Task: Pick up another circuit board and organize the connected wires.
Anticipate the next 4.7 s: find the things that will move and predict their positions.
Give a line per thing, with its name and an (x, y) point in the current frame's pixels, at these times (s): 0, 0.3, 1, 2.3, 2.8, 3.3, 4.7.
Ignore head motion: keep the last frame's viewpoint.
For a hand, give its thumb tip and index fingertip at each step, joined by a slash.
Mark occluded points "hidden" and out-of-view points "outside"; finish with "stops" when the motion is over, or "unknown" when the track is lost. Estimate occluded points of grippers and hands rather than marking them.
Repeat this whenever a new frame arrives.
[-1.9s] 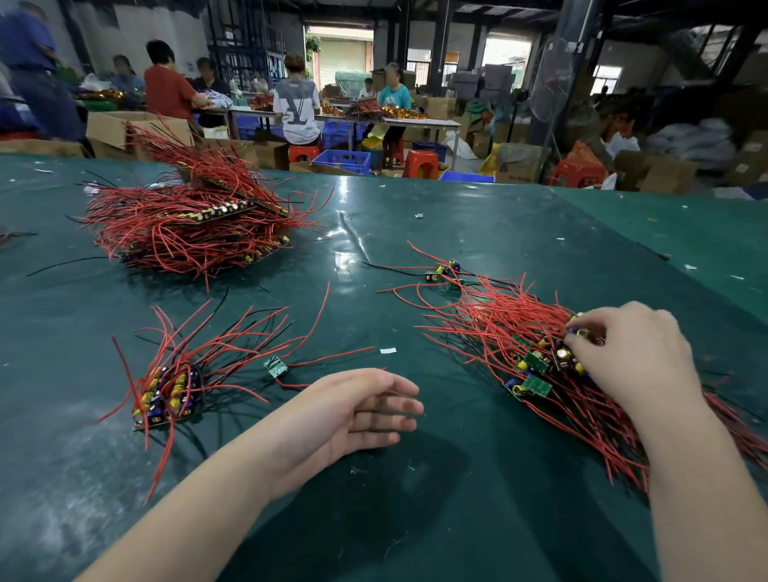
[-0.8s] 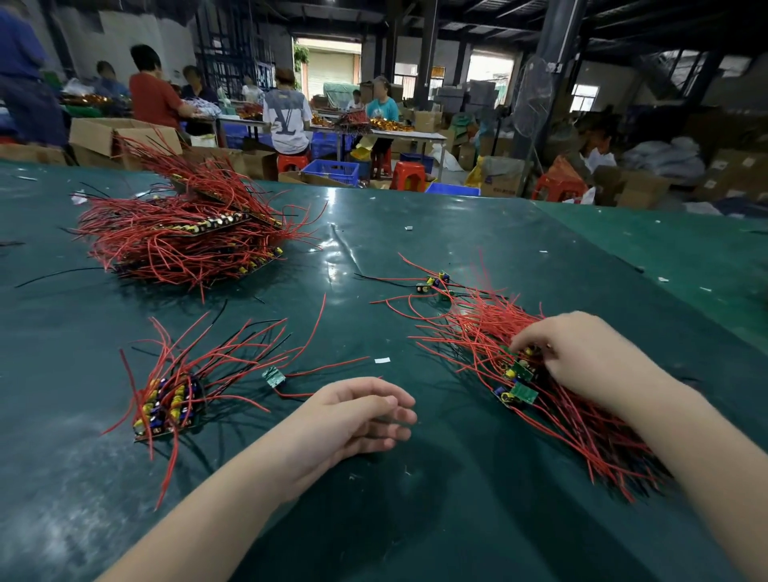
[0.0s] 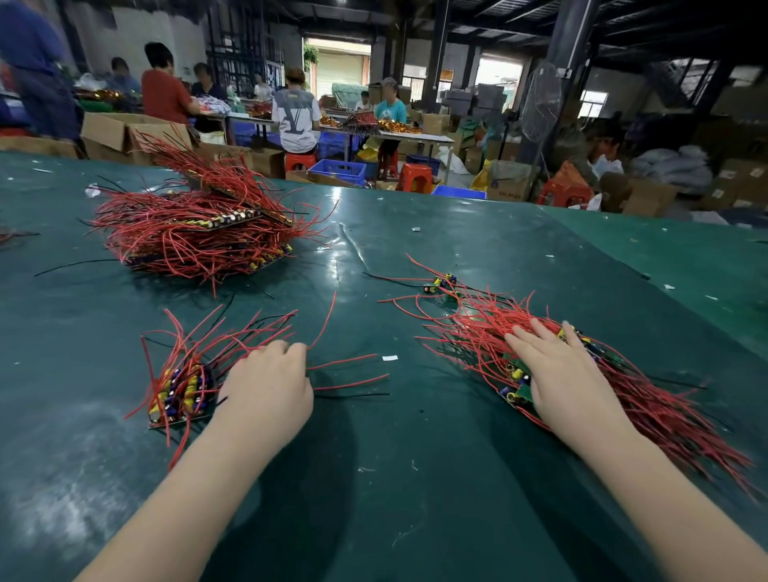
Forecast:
small circuit board with red and black wires: (283, 373) (284, 372) (371, 374) (409, 388) (414, 388) (403, 393) (405, 434)
left hand: (303, 365)/(303, 344) (306, 369)/(320, 343) (363, 361)/(376, 340) (410, 394)/(410, 394) (410, 383)/(419, 386) (410, 399)/(417, 393) (430, 417)/(432, 421)
right hand: (534, 370)/(504, 325) (470, 378)/(455, 341) (450, 356)/(438, 345) (415, 383)/(414, 377) (433, 376)/(431, 364) (432, 395)/(434, 379) (422, 408)/(425, 394)

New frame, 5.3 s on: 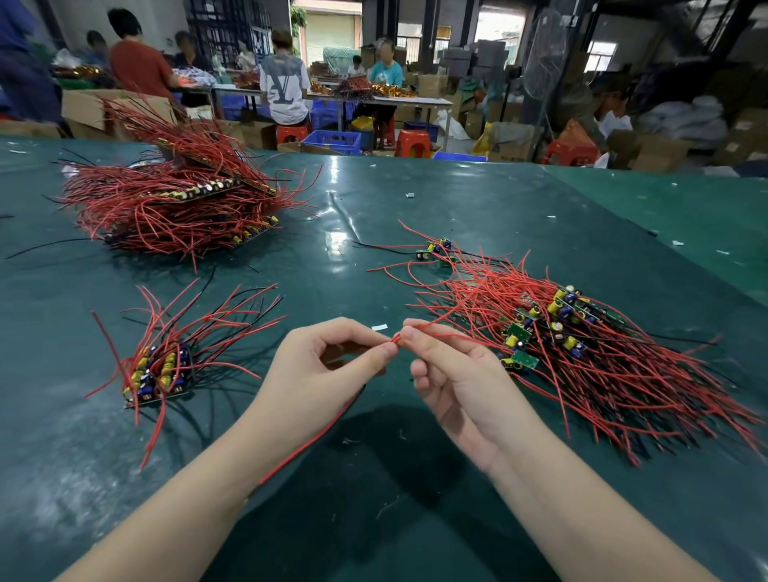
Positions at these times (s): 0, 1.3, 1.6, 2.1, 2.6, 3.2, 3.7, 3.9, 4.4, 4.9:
small circuit board with red and black wires: (366, 366) (387, 373) (384, 378) (389, 372) (406, 383) (390, 405) (384, 406) (384, 396) (376, 404) (369, 414)
left hand: (391, 351)/(395, 351) (401, 366)/(409, 359) (402, 372)/(407, 355) (410, 375)/(403, 373) (425, 395)/(426, 391) (411, 386)/(417, 384) (410, 381)/(419, 377) (410, 378)/(417, 373) (407, 371)/(418, 372) (408, 382)/(415, 390)
right hand: (403, 341)/(399, 332) (418, 337)/(421, 337) (425, 331)/(423, 337) (426, 325)/(433, 326) (418, 349)/(421, 345) (416, 342)/(422, 342) (413, 346)/(419, 341) (420, 339)/(420, 339) (423, 338)/(425, 332) (424, 354)/(434, 341)

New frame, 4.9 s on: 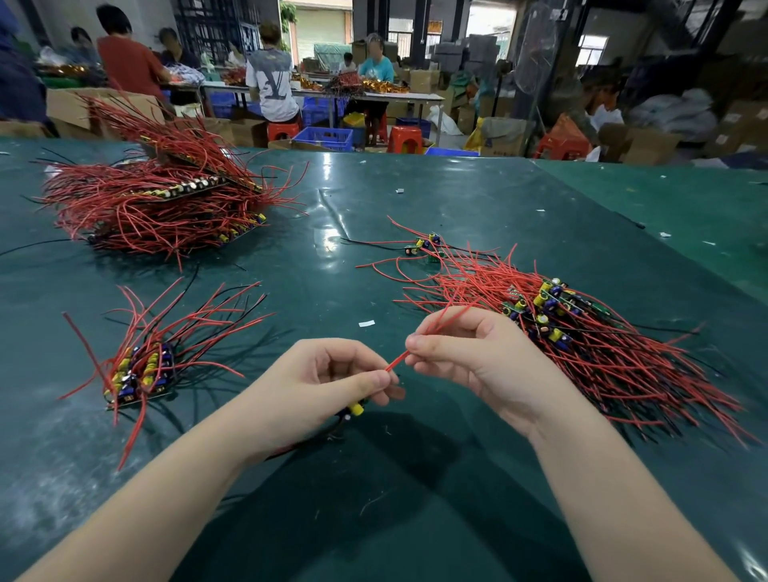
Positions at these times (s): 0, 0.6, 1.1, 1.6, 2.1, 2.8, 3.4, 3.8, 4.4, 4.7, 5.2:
small circuit board with red and black wires: (350, 410) (348, 413) (335, 415) (338, 407) (346, 416) (357, 364) (363, 371) (375, 347) (383, 332) (377, 339) (390, 330)
left hand: (389, 378)/(397, 385) (385, 383)/(393, 392) (377, 388)/(382, 406) (387, 378)/(387, 395) (400, 383)/(397, 400) (350, 333)/(359, 328) (358, 340)/(368, 328) (363, 334)/(373, 333) (388, 352)/(414, 366) (391, 366)/(401, 377) (389, 361)/(406, 368)
right hand: (406, 349)/(415, 336) (436, 347)/(442, 338) (434, 373)/(438, 370) (439, 358)/(434, 348) (443, 357)/(450, 345) (371, 375)/(371, 363) (355, 370)/(357, 378) (367, 348)/(361, 346) (387, 337)/(375, 338) (382, 343)/(368, 324) (400, 335)/(388, 333)

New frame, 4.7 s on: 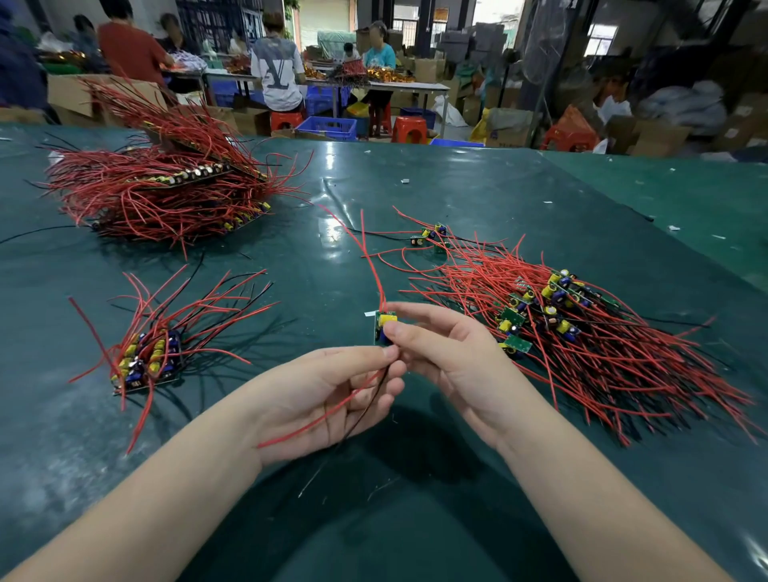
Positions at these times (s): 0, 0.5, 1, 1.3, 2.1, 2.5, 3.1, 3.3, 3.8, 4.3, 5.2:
small circuit board with red and black wires: (385, 328) (398, 319) (395, 332) (396, 326) (397, 324) (397, 324) (399, 327) (399, 325) (404, 316) (398, 326) (417, 309)
left hand: (399, 355)/(409, 366) (397, 350)/(413, 357) (386, 352)/(391, 370) (378, 337)/(386, 361) (380, 336)/(390, 328) (379, 335)/(391, 329) (376, 338)/(390, 329) (378, 336)/(391, 322) (382, 329)/(396, 323) (372, 333)/(380, 340) (369, 328)/(373, 339)
right hand: (390, 331)/(376, 313) (409, 323)/(396, 322) (393, 335)/(391, 324) (405, 329)/(396, 325) (408, 331)/(402, 316) (405, 329)/(398, 323) (410, 330)/(400, 324) (412, 328)/(401, 321) (413, 320)/(403, 312) (405, 332)/(399, 327) (428, 313)/(416, 308)

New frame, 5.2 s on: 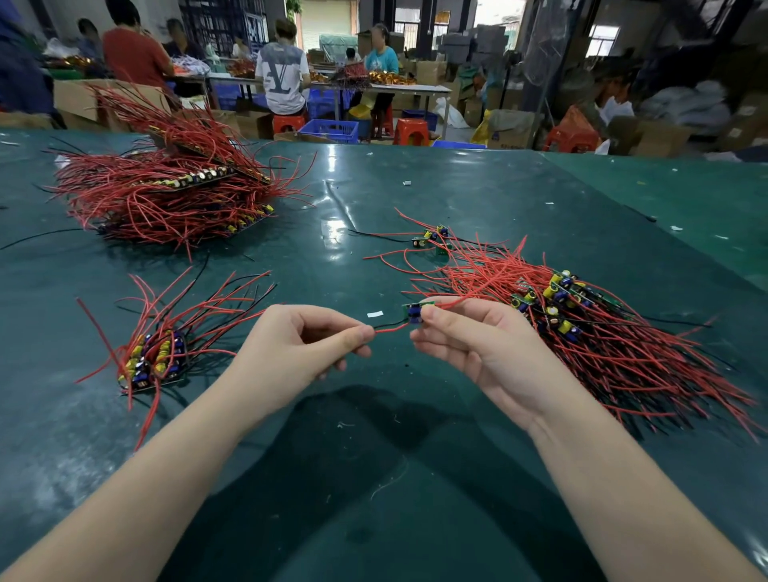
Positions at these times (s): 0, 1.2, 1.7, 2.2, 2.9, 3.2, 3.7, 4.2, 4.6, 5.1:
small circuit board with red and black wires: (416, 312) (459, 296) (435, 304) (404, 319) (398, 335) (402, 332) (400, 335) (407, 326) (433, 304) (471, 282)
left hand: (369, 330)/(373, 341) (340, 310)/(344, 322) (342, 317)/(348, 311) (376, 335)/(384, 334) (374, 342)/(378, 346) (377, 340)/(382, 345) (376, 342)/(377, 349) (365, 337)/(363, 348) (368, 338)/(363, 355) (358, 334)/(363, 346)
right hand: (427, 315)/(416, 310) (464, 291)/(461, 293) (446, 306)/(433, 304) (414, 320)/(402, 320) (407, 339)/(395, 335) (410, 334)/(402, 329) (409, 338)/(398, 331) (416, 332)/(407, 319) (442, 308)/(433, 297) (476, 282)/(478, 275)

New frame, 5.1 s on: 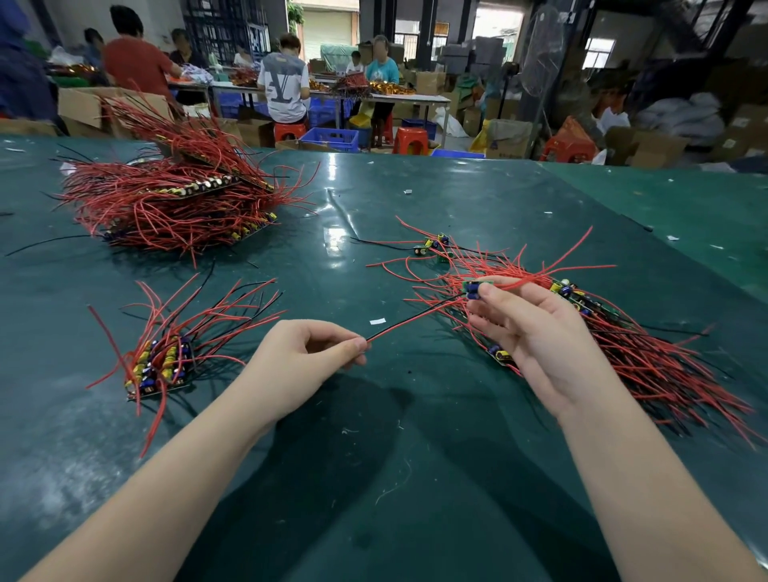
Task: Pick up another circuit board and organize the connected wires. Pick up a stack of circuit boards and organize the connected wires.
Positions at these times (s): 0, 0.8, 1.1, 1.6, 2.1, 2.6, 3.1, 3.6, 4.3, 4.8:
small circuit board with red and black wires: (474, 290) (600, 261) (548, 313) (519, 326) hidden hidden hidden hidden hidden hidden
stack of circuit boards with red and black wires: (160, 365) (160, 365) (160, 365) (160, 365) (173, 360) (347, 335) (363, 338) (363, 338) (364, 338) (363, 350)
left hand: (362, 341)/(367, 352) (385, 357)/(401, 373) (386, 362)/(399, 375) (289, 329)/(309, 251) (245, 319)/(262, 315) (361, 303)/(388, 269) (329, 328)/(336, 345) (238, 276)/(262, 260) (339, 342)/(342, 361) (354, 378)/(349, 379)
right hand: (478, 290)/(481, 283) (587, 259)/(596, 222) (547, 318)/(536, 294) (509, 336)/(498, 318) (486, 326)/(473, 321) (468, 327)/(448, 327) (446, 334)/(436, 320) (446, 321)/(444, 339) (451, 327)/(445, 343) (438, 343)/(426, 352)

